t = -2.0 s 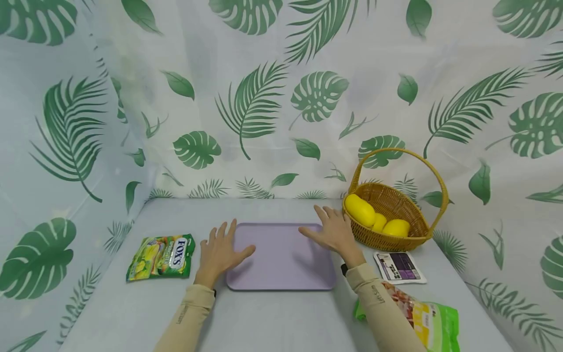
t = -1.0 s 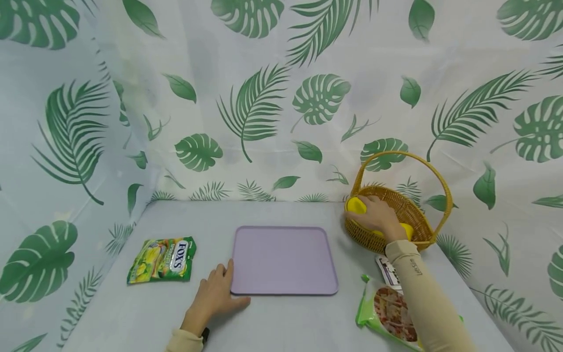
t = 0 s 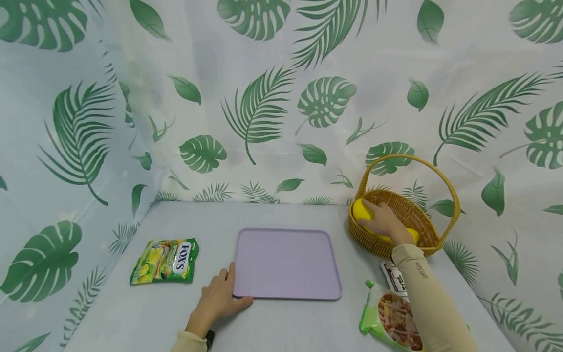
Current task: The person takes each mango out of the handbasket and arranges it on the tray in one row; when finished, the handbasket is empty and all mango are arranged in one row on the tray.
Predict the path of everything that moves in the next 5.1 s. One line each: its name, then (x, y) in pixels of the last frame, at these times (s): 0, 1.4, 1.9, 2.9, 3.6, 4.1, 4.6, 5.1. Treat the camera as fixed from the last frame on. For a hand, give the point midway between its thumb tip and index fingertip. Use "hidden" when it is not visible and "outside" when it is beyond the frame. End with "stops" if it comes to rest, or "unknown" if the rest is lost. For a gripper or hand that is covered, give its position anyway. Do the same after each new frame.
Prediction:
yellow mango: (363, 212) (292, 240) (274, 246) (247, 240) stops
right hand: (369, 210) (296, 232) (280, 241) (254, 232) (312, 216) (362, 212) (389, 224) (392, 227)

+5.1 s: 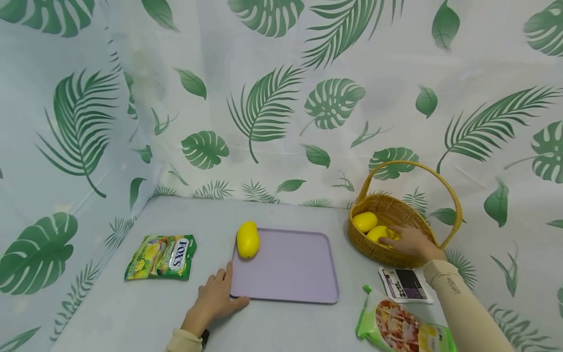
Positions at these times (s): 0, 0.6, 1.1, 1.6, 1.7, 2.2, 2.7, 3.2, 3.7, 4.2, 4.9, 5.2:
yellow mango: (379, 235) (377, 235) (380, 232) (385, 229) (384, 228) (380, 229) (361, 231) (340, 234) (310, 237) (284, 242) (273, 243) (271, 243)
right hand: (393, 233) (385, 230) (389, 228) (393, 222) (393, 221) (386, 222) (369, 226) (347, 229) (317, 231) (291, 237) (279, 238) (277, 239)

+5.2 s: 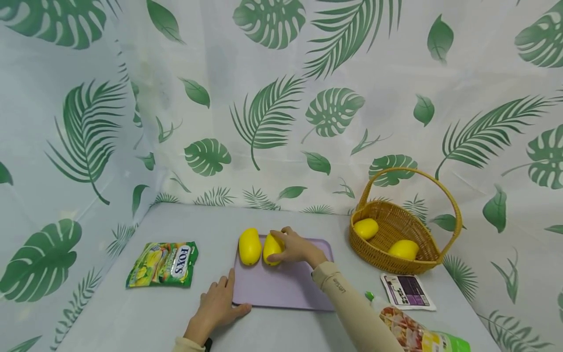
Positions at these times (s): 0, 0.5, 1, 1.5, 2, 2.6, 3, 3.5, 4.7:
yellow mango: (404, 250) (404, 250) (404, 250) (404, 250) (404, 250) (404, 250) (401, 248) (400, 247) (395, 238)
right hand: (279, 245) (284, 243) (312, 233) (346, 218) (377, 221) (400, 235) (403, 243) (403, 242) (401, 231)

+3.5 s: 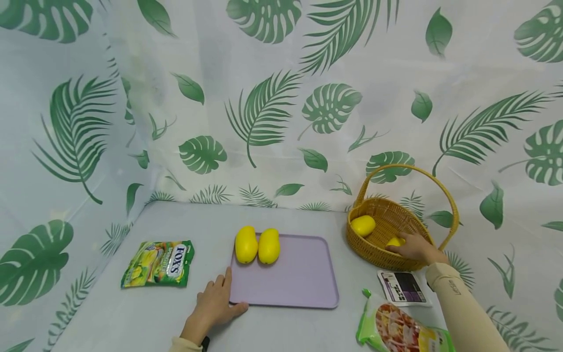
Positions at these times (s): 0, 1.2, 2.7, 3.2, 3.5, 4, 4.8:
yellow mango: (397, 244) (392, 236) (312, 241) (295, 249) stops
right hand: (400, 240) (398, 228) (318, 237) (301, 244) (297, 245) (297, 243) (342, 219)

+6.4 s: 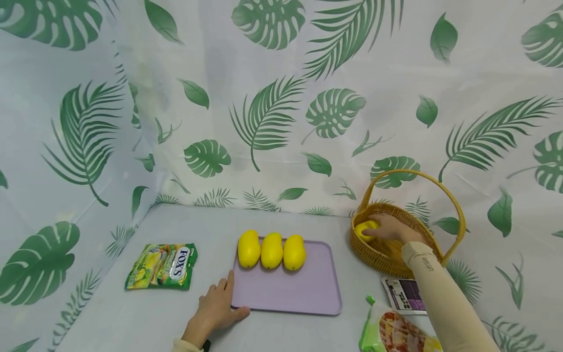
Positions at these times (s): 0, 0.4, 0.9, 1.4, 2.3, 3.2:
yellow mango: (367, 230) (365, 230) (365, 230) (372, 227) (358, 229) (321, 258)
right hand: (374, 225) (372, 228) (371, 228) (378, 225) (366, 230) (329, 259)

